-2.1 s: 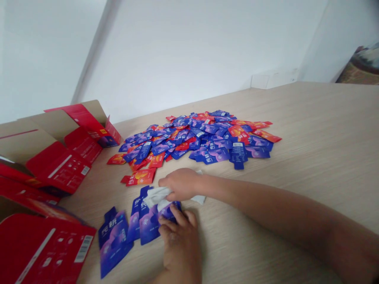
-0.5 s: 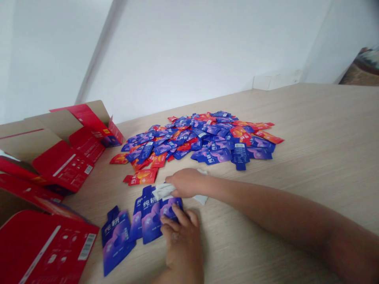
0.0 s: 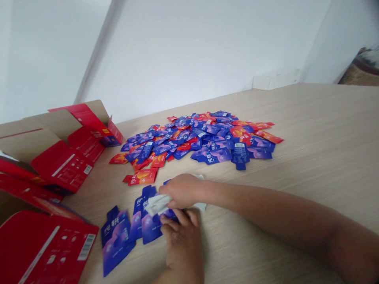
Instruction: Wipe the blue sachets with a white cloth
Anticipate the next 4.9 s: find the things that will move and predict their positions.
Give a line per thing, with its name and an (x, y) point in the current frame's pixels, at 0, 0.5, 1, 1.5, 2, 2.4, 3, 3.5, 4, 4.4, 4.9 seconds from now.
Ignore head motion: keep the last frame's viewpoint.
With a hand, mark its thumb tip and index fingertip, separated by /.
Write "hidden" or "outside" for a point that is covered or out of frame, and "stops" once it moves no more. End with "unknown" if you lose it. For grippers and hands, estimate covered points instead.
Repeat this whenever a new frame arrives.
white cloth: (159, 204) (163, 186) (171, 179) (162, 195) (161, 188) (168, 186) (162, 197) (156, 194) (166, 186) (161, 194) (164, 180)
right hand: (168, 205)/(164, 194) (169, 190)/(166, 180) (175, 183)/(175, 174) (170, 198)/(168, 188) (166, 192)/(165, 181) (173, 190)/(173, 180) (169, 201)/(167, 189) (164, 198)/(161, 185) (172, 190)/(170, 180) (168, 198)/(165, 187) (169, 183)/(169, 173)

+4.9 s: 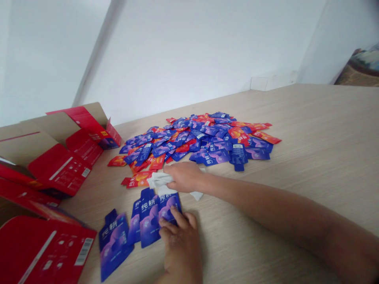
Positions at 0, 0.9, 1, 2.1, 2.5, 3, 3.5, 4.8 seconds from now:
white cloth: (162, 182) (160, 202) (163, 193) (157, 194) (169, 180) (159, 202) stops
right hand: (168, 186)/(167, 175) (170, 203)/(164, 193) (172, 196)/(168, 186) (167, 197)/(161, 186) (175, 184)/(172, 176) (169, 203)/(164, 193) (167, 201)/(162, 190) (169, 203)/(164, 193)

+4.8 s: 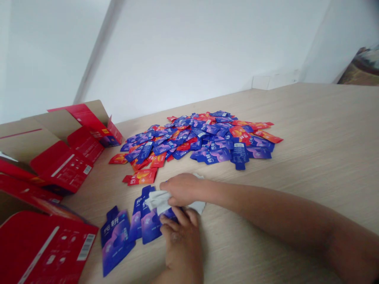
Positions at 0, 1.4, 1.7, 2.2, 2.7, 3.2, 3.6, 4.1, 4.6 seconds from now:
white cloth: (160, 200) (162, 189) (164, 191) (166, 186) (164, 184) (166, 181) (159, 202) (157, 201) (164, 185)
right hand: (170, 201)/(165, 191) (171, 193)/(167, 182) (172, 193)/(168, 183) (173, 189)/(169, 179) (172, 188)/(168, 178) (173, 184)/(170, 175) (169, 203)/(164, 193) (167, 201)/(162, 191) (171, 188)/(167, 178)

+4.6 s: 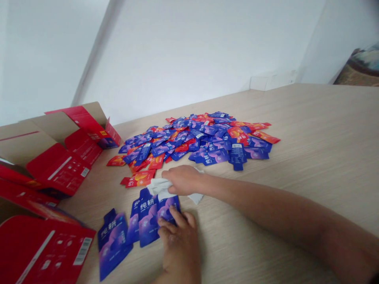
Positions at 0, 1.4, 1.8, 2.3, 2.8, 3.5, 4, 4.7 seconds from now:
white cloth: (162, 187) (156, 185) (162, 190) (157, 205) (156, 196) (155, 198) (161, 183) (159, 187)
right hand: (169, 190)/(165, 180) (165, 190)/(162, 179) (171, 194)/(167, 184) (166, 207)/(161, 196) (165, 199)/(161, 188) (163, 200)/(159, 190) (168, 187)/(166, 177) (167, 190)/(164, 180)

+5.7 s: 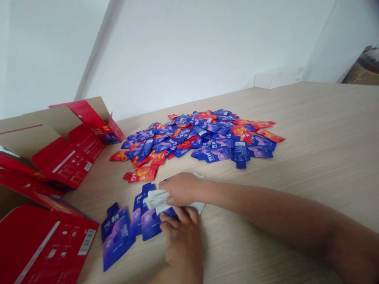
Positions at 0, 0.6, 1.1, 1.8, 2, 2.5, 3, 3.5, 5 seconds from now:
white cloth: (159, 200) (156, 206) (159, 187) (155, 202) (161, 196) (156, 205) (158, 190) (165, 182) (159, 187)
right hand: (169, 201)/(164, 191) (165, 206)/(161, 195) (168, 190)/(163, 177) (165, 202)/(160, 190) (170, 199)/(165, 189) (165, 205)/(162, 194) (167, 195)/(164, 183) (171, 185)/(168, 176) (167, 191)/(163, 180)

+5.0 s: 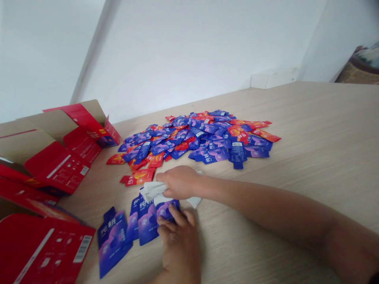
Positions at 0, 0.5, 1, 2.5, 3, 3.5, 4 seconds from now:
white cloth: (156, 190) (161, 187) (164, 187) (155, 198) (161, 191) (159, 199) (154, 211)
right hand: (165, 193)/(160, 183) (168, 190)/(164, 180) (171, 191)/(168, 181) (165, 199)/(160, 188) (169, 195)/(165, 186) (168, 201)/(164, 191) (162, 213)/(159, 202)

